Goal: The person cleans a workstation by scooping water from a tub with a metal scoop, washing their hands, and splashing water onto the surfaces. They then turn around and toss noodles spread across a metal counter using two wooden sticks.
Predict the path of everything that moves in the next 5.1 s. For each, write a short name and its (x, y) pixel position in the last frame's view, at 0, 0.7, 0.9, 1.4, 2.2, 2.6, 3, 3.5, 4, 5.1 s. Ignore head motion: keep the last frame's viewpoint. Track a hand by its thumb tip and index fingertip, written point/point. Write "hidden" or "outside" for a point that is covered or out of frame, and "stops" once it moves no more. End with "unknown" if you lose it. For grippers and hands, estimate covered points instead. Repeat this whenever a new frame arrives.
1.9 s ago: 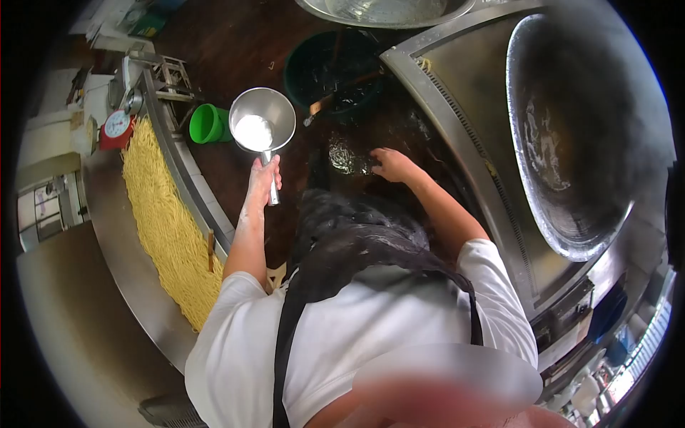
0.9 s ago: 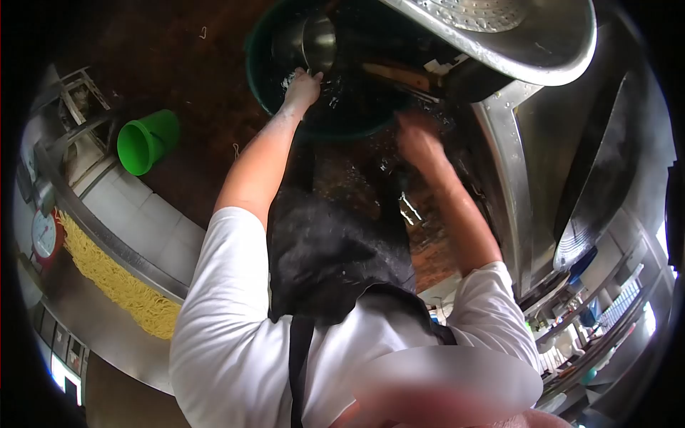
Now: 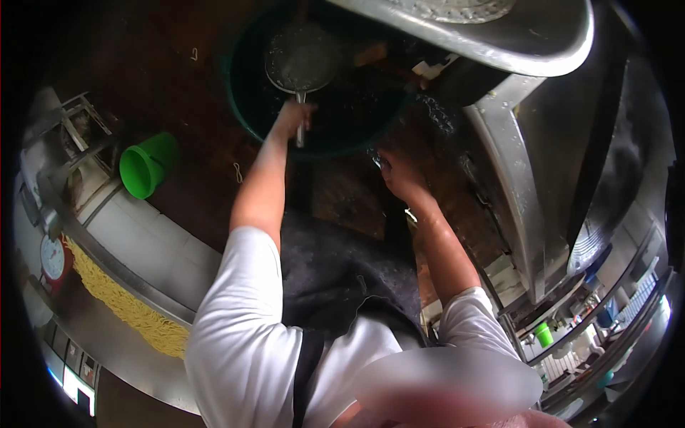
metal scoop with handle: (301, 60) (600, 100) hidden hidden (311, 66) (282, 65) hidden hidden (265, 70) (109, 14)
left hand: (316, 104)/(309, 109) (432, 312)/(404, 266) (597, 108)/(597, 40) (238, 2)/(199, 30) (311, 98)/(307, 96) (308, 101)/(304, 106) (121, 174)/(102, 159) (162, 7)/outside (286, 117)/(277, 111) (141, 107)/(127, 105)
right hand: (384, 165)/(382, 151) (487, 131)/(480, 120) (535, 84)/(532, 78) (565, 265)/(577, 252) (465, 333)/(464, 336) (461, 278)/(460, 273) (257, 37)/outside (473, 49)/(474, 60) (539, 288)/(549, 276) (270, 39)/outside

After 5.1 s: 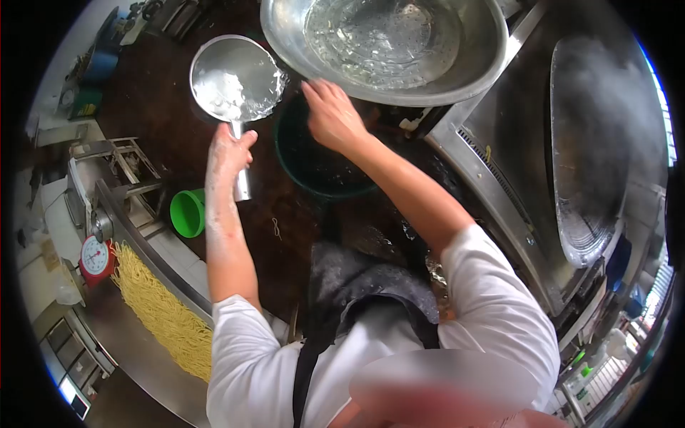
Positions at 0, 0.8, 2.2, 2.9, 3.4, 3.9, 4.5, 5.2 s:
metal scoop with handle: (236, 80) (301, 131) (217, 21) (307, 134) (295, 130) (281, 126) outside (285, 143)
left hand: (253, 133)/(241, 131) (318, 157)/(307, 158) (216, 80)/(204, 72) (323, 159)/(310, 162) (336, 158)/(334, 157) (305, 161)/(297, 159) (444, 13)/(432, 6) (306, 170)/(297, 171)
right hand: (317, 111)/(309, 84) (506, 112)/(505, 88) (274, 59)/(284, 40) (498, 141)/(503, 120) (413, 206)/(408, 198) (430, 210)/(427, 202) (496, 252)/(495, 240) (429, 230)/(424, 221)

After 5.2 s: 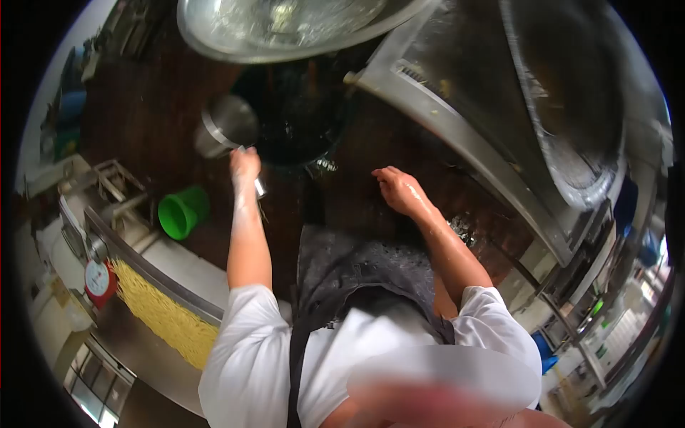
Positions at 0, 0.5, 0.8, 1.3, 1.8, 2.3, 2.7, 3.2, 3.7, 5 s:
metal scoop with handle: (226, 126) (263, 114) (277, 110) (199, 110) (569, 24) (269, 32) (261, 122) (256, 111) (250, 95) (328, 28)
left hand: (250, 147)/(244, 150) (297, 131)/(294, 128) (293, 138)/(290, 139) (232, 164)/(220, 160) (529, 75)/(533, 60) (317, 105)/(301, 95) (272, 146)/(265, 145) (299, 133)/(299, 131) (269, 131)/(265, 130) (352, 88)/(331, 76)
right hand: (384, 183)/(377, 175) (378, 190)/(376, 186) (373, 189)/(371, 184) (390, 106)/(382, 93) (521, 71)/(524, 69) (405, 109)/(402, 95) (346, 145)/(338, 137) (368, 173)/(367, 169) (342, 142)/(336, 134) (530, 196)/(540, 199)

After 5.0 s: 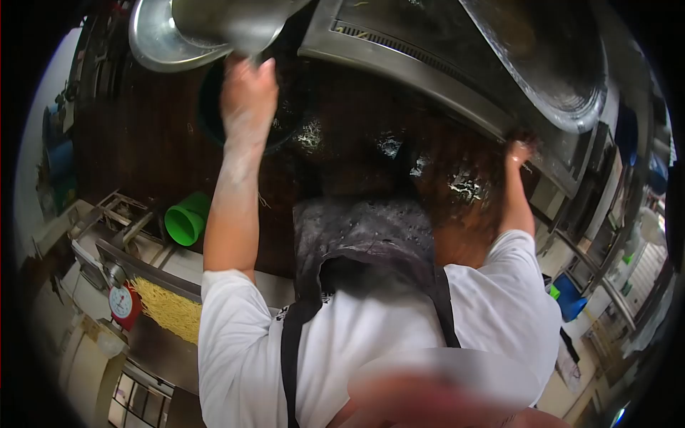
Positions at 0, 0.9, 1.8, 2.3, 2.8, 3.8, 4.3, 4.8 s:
metal scoop with handle: (233, 19) hidden (133, 120) (151, 122) (166, 124) (259, 101) (150, 134) hidden
left hand: (269, 58)/(251, 55) (279, 112)/(277, 110) (163, 155)/(154, 155) unknown
right hand: (515, 126)/(527, 128) (323, 41)/(335, 19) (341, 52)/(356, 21) (393, 62)/(407, 28) (325, 55)/(333, 23) (319, 52)/(332, 20) (328, 47)/(344, 18) (334, 45)/(349, 18)

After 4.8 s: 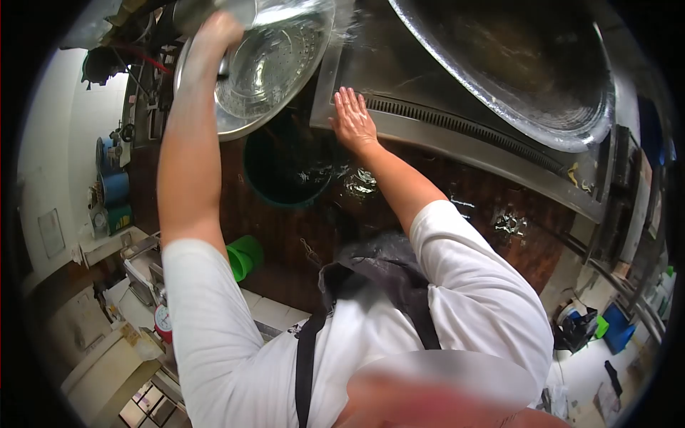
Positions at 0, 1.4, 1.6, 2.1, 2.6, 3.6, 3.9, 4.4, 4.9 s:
metal scoop with handle: (214, 11) hidden hidden (235, 175) (344, 160) (621, 155) (619, 156) (617, 151) (523, 100)
left hand: (224, 38)/(221, 36) (316, 170)/(314, 165) (314, 172)/(312, 165) (263, 191)/(257, 194) (359, 227)/(346, 225) (613, 153)/(606, 144) (615, 153)/(609, 142) (611, 142)/(606, 137) (599, 116)/(597, 105)
right hand: (332, 118)/(339, 92) (324, 116)/(332, 95) (334, 117)/(338, 94) (326, 121)/(330, 101) (544, 182)/(548, 179) (592, 169)/(591, 166) (585, 171)/(584, 170) (546, 166)/(543, 166) (586, 159)/(586, 159)

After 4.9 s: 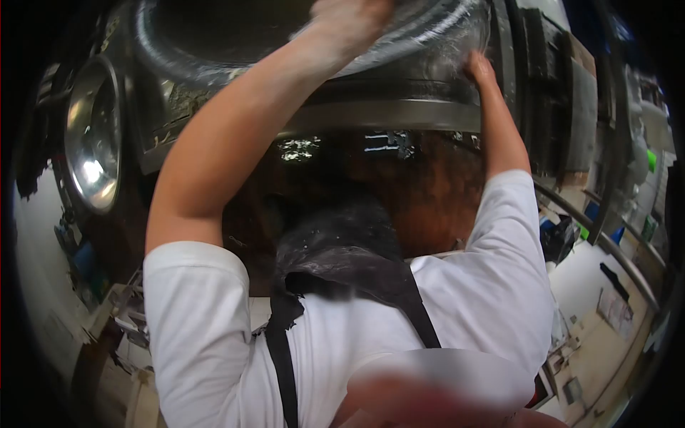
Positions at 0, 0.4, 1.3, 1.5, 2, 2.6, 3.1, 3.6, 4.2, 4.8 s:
metal scoop with handle: (191, 92) (96, 176) (138, 239) (140, 229) (145, 225) (147, 245) (156, 224) (189, 184) (140, 230) (110, 227)
small clump of noodle scraps: (442, 88) (442, 88) (442, 88) (150, 146) (148, 149) hidden hidden hidden hidden hidden
left hand: outside (132, 196)/(127, 204) (154, 251)/(156, 254) (154, 242)/(157, 244) (159, 239)/(163, 240) (160, 253)/(164, 256) (167, 235)/(173, 237) (198, 188)/(199, 187) (155, 250)/(156, 247) (136, 256)/(135, 254)
right hand: (464, 60)/(466, 60) (274, 101)/(271, 91) (167, 111)/(167, 95) (146, 152)/(150, 142) (139, 144)/(149, 139) (95, 128)/(100, 116) (157, 133)/(164, 128) (144, 140)/(153, 143) (38, 202)/(31, 193) (144, 156)/(148, 150)

